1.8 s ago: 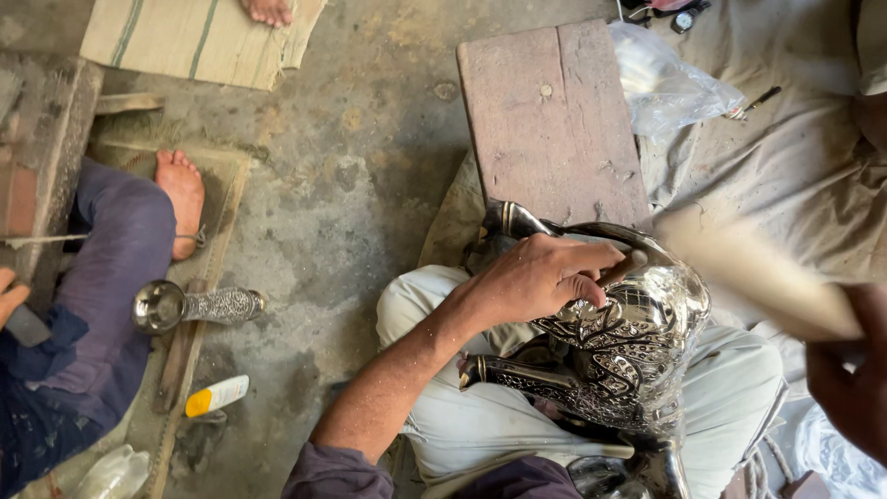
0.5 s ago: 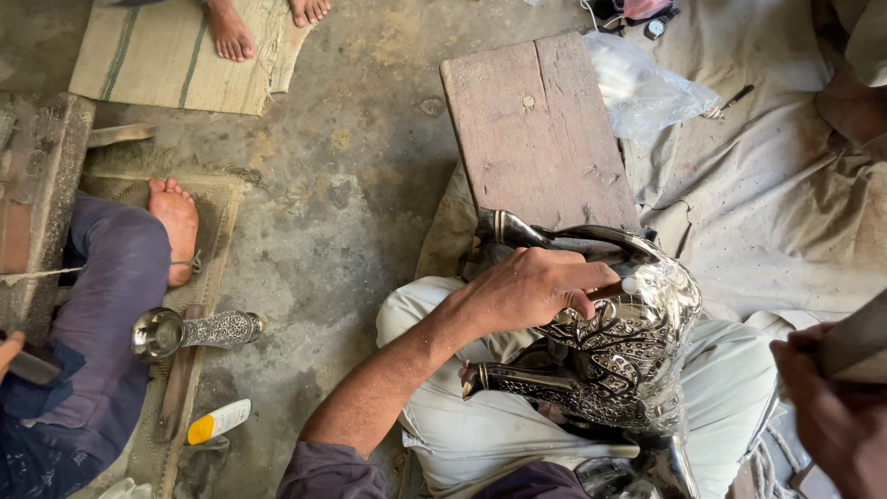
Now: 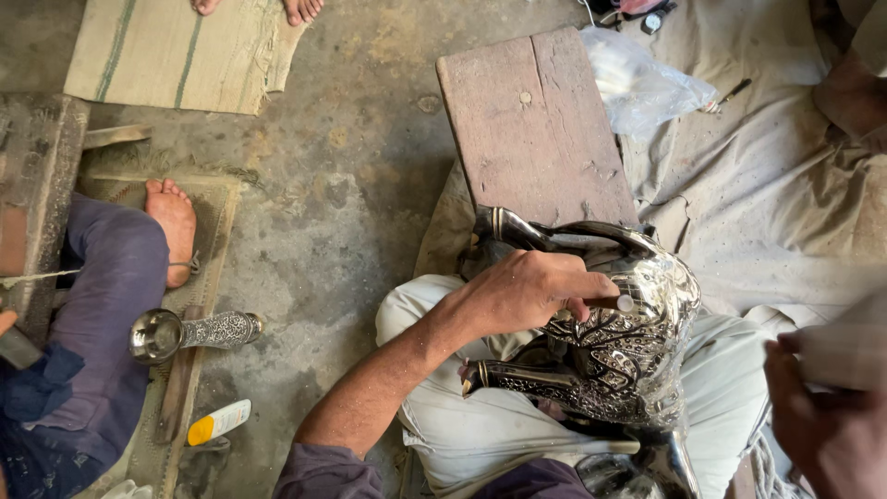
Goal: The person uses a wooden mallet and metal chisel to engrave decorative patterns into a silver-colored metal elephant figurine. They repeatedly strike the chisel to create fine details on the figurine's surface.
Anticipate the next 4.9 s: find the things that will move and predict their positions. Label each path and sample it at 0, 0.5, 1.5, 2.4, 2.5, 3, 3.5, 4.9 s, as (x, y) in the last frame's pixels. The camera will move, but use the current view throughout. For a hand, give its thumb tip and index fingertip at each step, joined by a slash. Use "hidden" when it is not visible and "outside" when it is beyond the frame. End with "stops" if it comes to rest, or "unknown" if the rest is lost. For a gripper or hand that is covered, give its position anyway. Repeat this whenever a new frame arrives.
wooden mallet stick: (845, 349) (789, 295) (772, 307) (728, 305) (761, 287) (785, 167) (632, 233) (719, 315)
small metal chisel: (607, 301) (606, 279) (607, 289) (588, 274) (554, 248) (551, 256) (546, 261) (600, 277)
left hand: (577, 294)/(619, 292) (587, 294)/(611, 270) (572, 291)/(613, 283) (567, 285)/(592, 275) (566, 278)/(562, 263) (566, 287)/(544, 271) (563, 281)/(538, 270) (580, 291)/(604, 276)
right hand: (767, 371)/(772, 354) (780, 352)/(789, 339) (784, 353)/(783, 335) (764, 350)/(789, 327) (756, 352)/(797, 330) (734, 296)/(755, 247) (725, 258)/(716, 207) (741, 351)/(775, 332)

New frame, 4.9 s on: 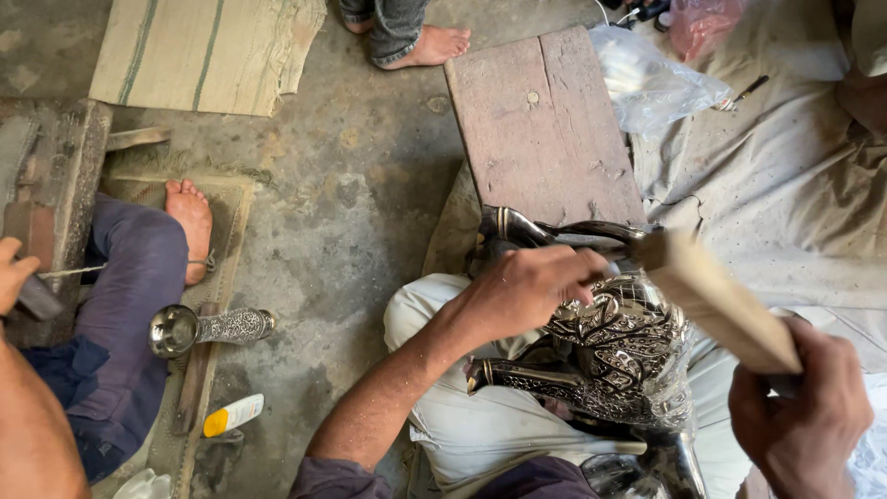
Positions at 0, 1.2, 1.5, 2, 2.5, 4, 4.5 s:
wooden mallet stick: (728, 312) (756, 377) (746, 373) (750, 371) (813, 184) (768, 211) (832, 257)
small metal chisel: (601, 273) (523, 257) (592, 242) (674, 239) (654, 244) (676, 238) (726, 266)
engraved silver elephant figurine: (617, 353) (617, 347) (635, 354) (647, 361) (634, 366) stops
left hand: (582, 287)/(606, 272) (551, 275)/(536, 256) (622, 257)/(602, 236) (706, 265)/(673, 232) (683, 268)/(648, 252) (691, 272)/(665, 240) (707, 295)/(722, 261)
right hand: (751, 350)/(786, 330) (716, 403)/(732, 412) (716, 398)/(728, 411) (721, 387)/(732, 395) (860, 254)/outside (842, 241)/(819, 219) (805, 347)/(819, 323)

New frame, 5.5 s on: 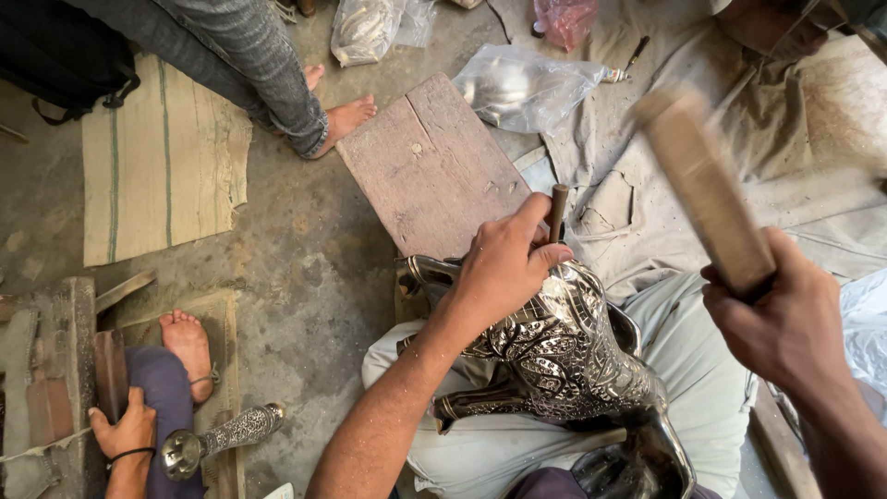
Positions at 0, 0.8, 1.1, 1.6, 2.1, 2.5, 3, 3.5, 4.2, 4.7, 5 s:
wooden mallet stick: (710, 201) (651, 205) (639, 162) (632, 163) (737, 255) (802, 313) (763, 229) (674, 217) (657, 194) (660, 191) (661, 159)
small metal chisel: (557, 216) (565, 229) (535, 231) (542, 227) (618, 248) (625, 270) (590, 223) (574, 219) (538, 239) (542, 240) (556, 237)
left hand: (571, 255)/(552, 222) (572, 265)/(556, 232) (559, 255)/(530, 230) (564, 256)/(542, 233) (590, 270)/(615, 241) (590, 275)/(623, 263) (592, 257)/(584, 215) (581, 251)/(561, 224) (562, 263)/(536, 247) (562, 267)/(538, 248) (572, 273)/(548, 244)
right hand: (716, 285)/(731, 253) (694, 225)/(691, 207) (696, 175)/(683, 162) (707, 190)/(692, 176) (695, 337)/(709, 314) (690, 332)/(714, 325) (720, 310)/(755, 285) (724, 261)/(730, 232) (698, 200)/(689, 184) (715, 200)/(701, 189) (717, 226)/(707, 194)

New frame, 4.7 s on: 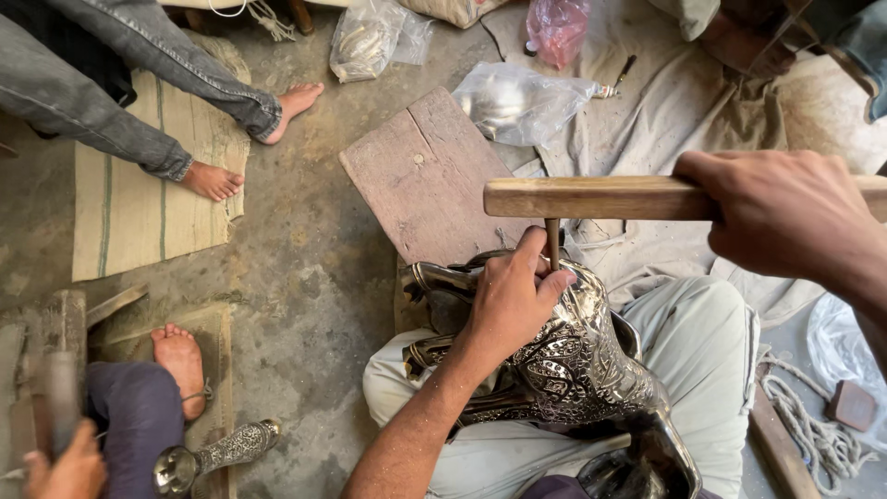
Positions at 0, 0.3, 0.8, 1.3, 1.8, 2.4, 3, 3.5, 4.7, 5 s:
wooden mallet stick: (665, 198) (667, 168) (721, 197) (696, 292) (706, 305) (684, 217) (659, 117) (583, 103) (643, 132) (652, 149)
small metal chisel: (553, 245) (567, 243) (589, 253) (631, 280) (632, 283) (499, 230) (541, 217) (539, 207) (567, 209) (578, 204)
left hand: (574, 272)/(549, 253) (584, 277)/(559, 250) (591, 288)/(582, 251) (586, 287)/(626, 271) (599, 284)/(627, 273) (532, 246)/(517, 233) (559, 227)/(534, 207) (561, 225)/(535, 204) (585, 233)/(562, 210) (592, 235)/(572, 207)
right hand: (719, 207)/(706, 197) (722, 232)/(711, 201) (718, 302)/(735, 269) (689, 345)/(717, 333) (686, 334)/(705, 325) (721, 287)/(738, 259) (684, 216)/(710, 165) (671, 146)/(655, 141) (709, 192)/(693, 153) (707, 207)/(695, 153)

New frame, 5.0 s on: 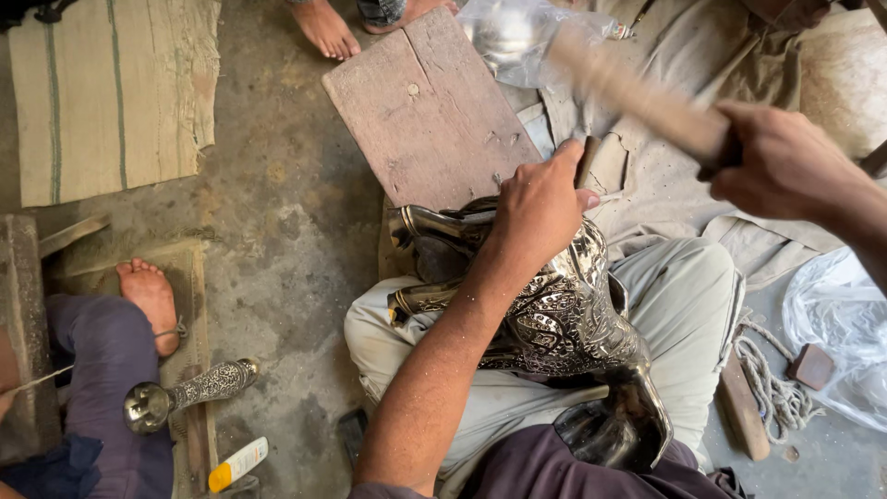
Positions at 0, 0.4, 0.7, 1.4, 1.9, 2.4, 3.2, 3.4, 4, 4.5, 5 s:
wooden mallet stick: (663, 111) (702, 106) (683, 146) (729, 108) (710, 154) (699, 155) (672, 87) (671, 85) (688, 60) (695, 144) (730, 67)
small metal chisel: (585, 164) (587, 161) (589, 161) (600, 157) (626, 163) (608, 173) (565, 170) (563, 173) (576, 177) (573, 180) (580, 178)
left hand: (597, 197)/(578, 166) (595, 193)/(578, 171) (593, 189)/(575, 173) (599, 192)/(588, 168) (611, 186)/(610, 169) (603, 201)/(596, 182) (580, 196)/(560, 175) (582, 197)/(559, 183) (590, 203)/(569, 182) stops
right hand: (711, 176)/(705, 118) (714, 189)/(716, 126) (718, 192)/(724, 145) (710, 204)/(721, 169) (716, 221)/(737, 189) (714, 227)/(734, 184) (733, 151)/(730, 127) (732, 152)/(721, 114) (743, 158)/(729, 115) (769, 161)/(751, 134) (759, 187)/(755, 145)

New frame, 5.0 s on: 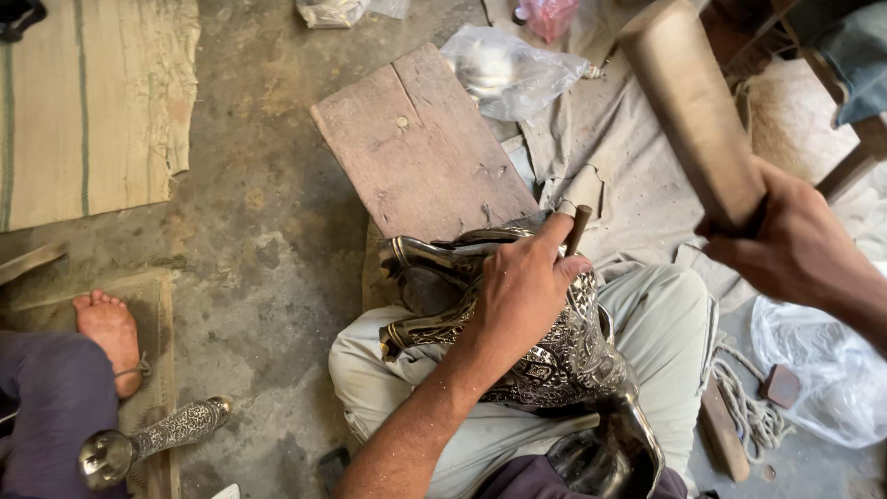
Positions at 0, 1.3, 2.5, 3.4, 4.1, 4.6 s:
wooden mallet stick: (700, 132) (713, 181) (747, 264) (775, 331) (696, 340) (685, 361)
small metal chisel: (575, 233) (594, 251) (609, 271) (625, 308) (620, 326) (618, 337)
left hand: (588, 262)/(569, 236) (602, 280)/(587, 252) (599, 293)/(599, 270) (589, 315)/(611, 302) (591, 316)/(615, 312) (571, 315)/(615, 320)
right hand: (731, 241)/(724, 202) (706, 286)/(707, 249) (693, 354)/(728, 327) (670, 388)/(712, 367) (658, 396)/(700, 378) (640, 391)/(673, 386)

